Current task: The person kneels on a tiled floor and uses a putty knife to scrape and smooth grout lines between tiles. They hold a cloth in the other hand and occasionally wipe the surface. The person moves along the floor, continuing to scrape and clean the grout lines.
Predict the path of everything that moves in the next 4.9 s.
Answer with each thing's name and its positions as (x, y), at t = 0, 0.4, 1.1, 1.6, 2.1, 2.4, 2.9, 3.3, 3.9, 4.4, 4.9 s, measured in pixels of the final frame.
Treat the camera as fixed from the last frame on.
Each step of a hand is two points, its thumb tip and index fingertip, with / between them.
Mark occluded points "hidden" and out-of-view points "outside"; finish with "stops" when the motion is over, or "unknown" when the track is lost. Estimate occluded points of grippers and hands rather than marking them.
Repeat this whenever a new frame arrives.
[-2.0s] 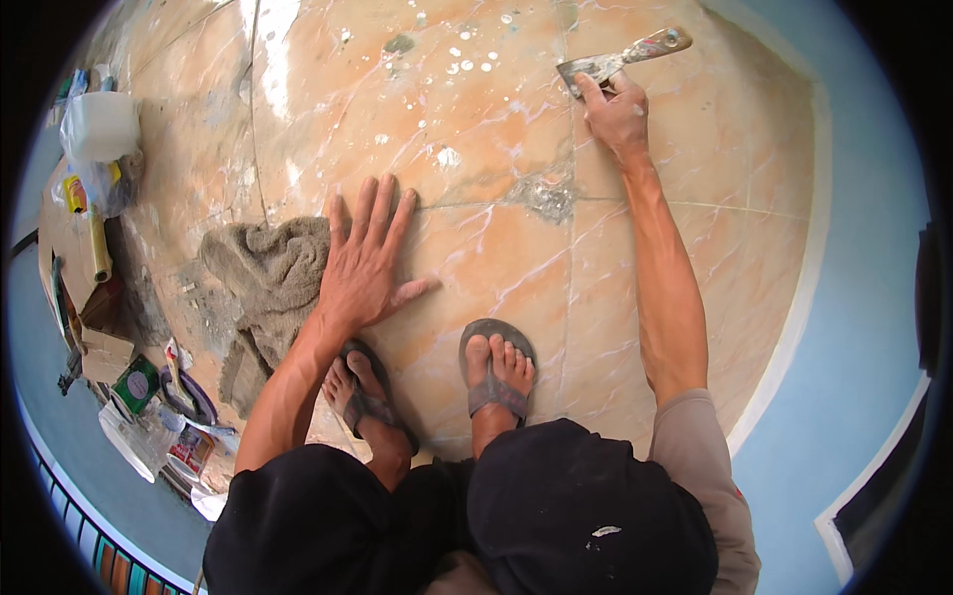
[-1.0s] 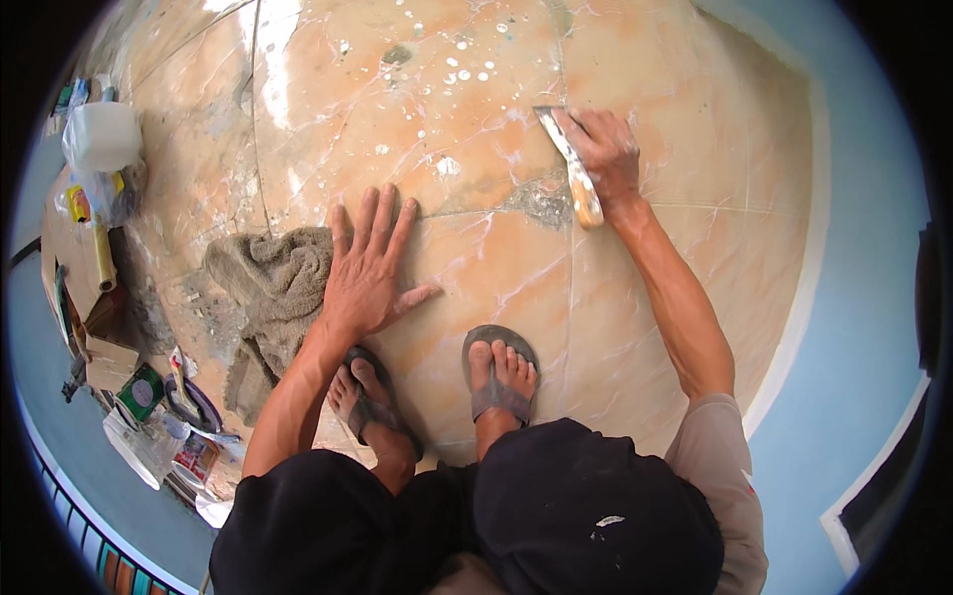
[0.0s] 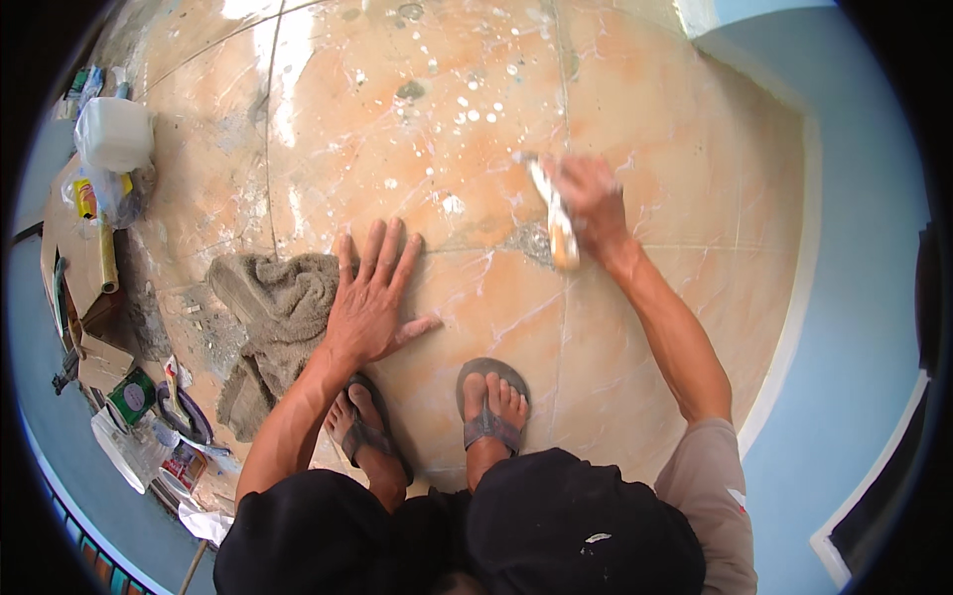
paint-stained putty knife: (554, 205) (548, 193) (536, 190) (548, 180) (565, 138) (575, 126) (541, 174) (537, 191) (527, 112) (525, 92) (513, 101)
right hand: (556, 189)/(546, 167) (549, 182)/(541, 163) (538, 183)/(526, 158) (550, 159)/(542, 149) (565, 141)/(558, 128) (569, 132)/(562, 113) (547, 145)/(541, 134) (547, 154)/(540, 148) (545, 131)/(548, 129) (534, 115)/(537, 120) (534, 122)/(538, 122)

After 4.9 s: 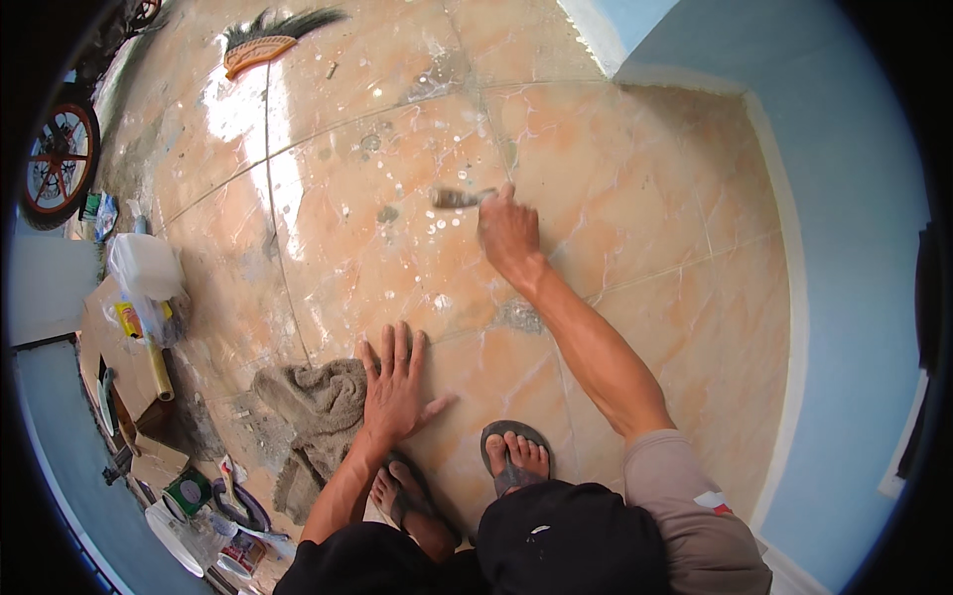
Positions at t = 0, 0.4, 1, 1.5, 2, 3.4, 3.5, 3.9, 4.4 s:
paint-stained putty knife: (472, 198) (490, 182) (486, 220) (486, 197) (489, 204) (469, 182) (464, 229) (505, 211) (513, 216)
right hand: (493, 211)/(498, 209) (500, 194)/(504, 196) (503, 224)/(499, 220) (497, 205)/(492, 202) (504, 198)/(498, 196) (488, 183)/(485, 179) (485, 209)/(481, 205) (512, 194)/(506, 185) (505, 191)/(494, 184)

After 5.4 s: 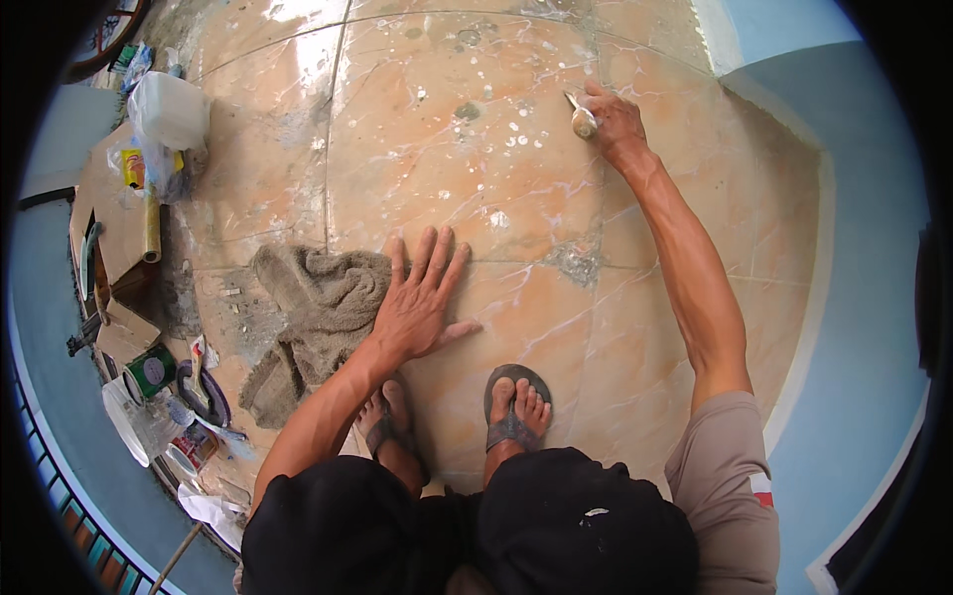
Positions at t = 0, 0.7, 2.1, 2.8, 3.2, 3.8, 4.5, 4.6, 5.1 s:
paint-stained putty knife: (579, 113) (578, 128) (568, 119) (605, 92) (599, 109) (648, 100) (626, 72) (624, 74) (618, 69)
right hand: (582, 117)/(582, 120) (582, 123)/(584, 124) (571, 121)/(572, 120) (607, 107)/(589, 94) (592, 105)/(592, 101) (603, 110)/(608, 118) (579, 81)/(585, 97) stops

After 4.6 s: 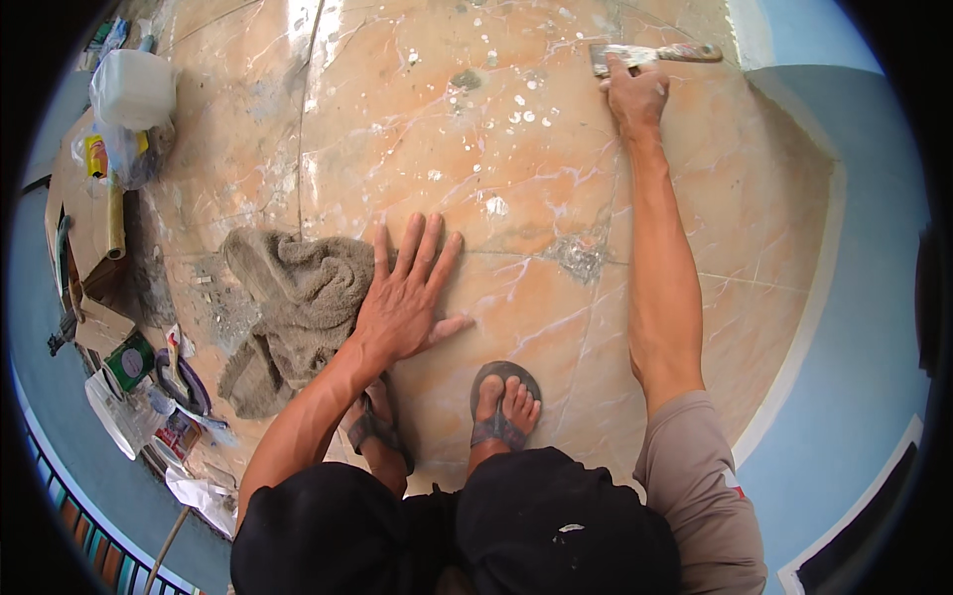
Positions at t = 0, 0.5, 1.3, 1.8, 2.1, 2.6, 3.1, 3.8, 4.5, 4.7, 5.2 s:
paint-stained putty knife: (652, 54) (646, 47) (617, 43) (603, 46) (593, 54) (626, 51) (634, 58) (599, 71) (593, 63) (578, 69) (644, 84)
right hand: (599, 56)/(603, 74) (599, 53)/(603, 67) (569, 61)/(576, 78) (558, 65)/(565, 78) (566, 67)/(574, 80) (571, 72)/(579, 88) (577, 70)/(581, 84) (576, 77)/(583, 94) (562, 79)/(567, 92) (556, 81)/(564, 95) (597, 87)/(602, 99)

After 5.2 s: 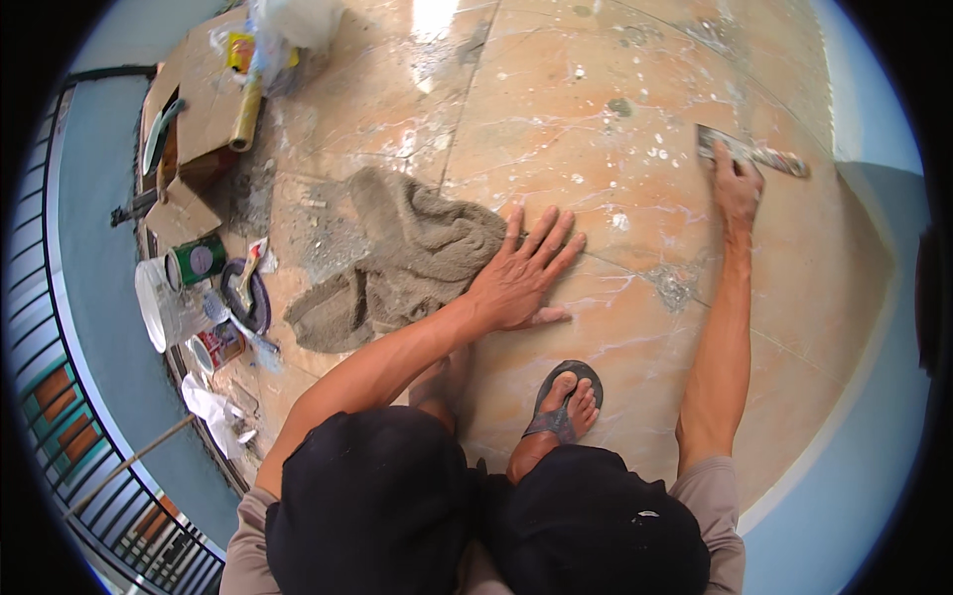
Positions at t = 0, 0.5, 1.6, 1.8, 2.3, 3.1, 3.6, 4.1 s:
paint-stained putty knife: (749, 152) (759, 172) (716, 178) (742, 183) (742, 167) (770, 187) (699, 201) (749, 220)
right hand: (711, 144)/(711, 155) (733, 164)/(729, 169) (687, 179)/(688, 179) (717, 179)/(712, 184) (710, 159)/(707, 171) (739, 180)/(735, 188) (673, 195)/(674, 205) (710, 207)/(706, 218)

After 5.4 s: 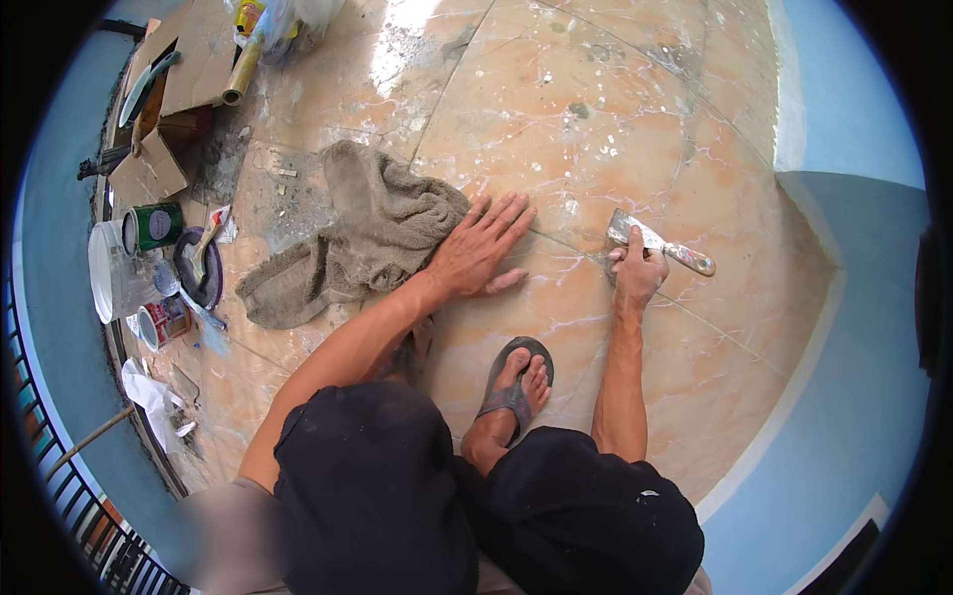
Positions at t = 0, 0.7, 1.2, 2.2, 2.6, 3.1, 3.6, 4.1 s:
paint-stained putty knife: (660, 244) (546, 224) (494, 228) (511, 262) (661, 251) (645, 212) (636, 204) (633, 272)
grey-brown cloth rag: (360, 234) (363, 241) (362, 249) (339, 215) (320, 212) (324, 221) stops
left hand: (522, 269)/(532, 209) (408, 232)/(396, 208) (413, 256)/(408, 227) (320, 178)/(314, 164) (389, 199)/(380, 174) (391, 203)/(379, 176) (390, 207)/(379, 181) (390, 213)/(379, 184)
right hand: (633, 226)/(623, 231) (513, 218)/(500, 225) (450, 227)/(442, 240) (480, 240)/(482, 239) (638, 224)/(646, 229) (614, 192)/(630, 197) (600, 184)/(611, 185) (606, 261)/(614, 238)

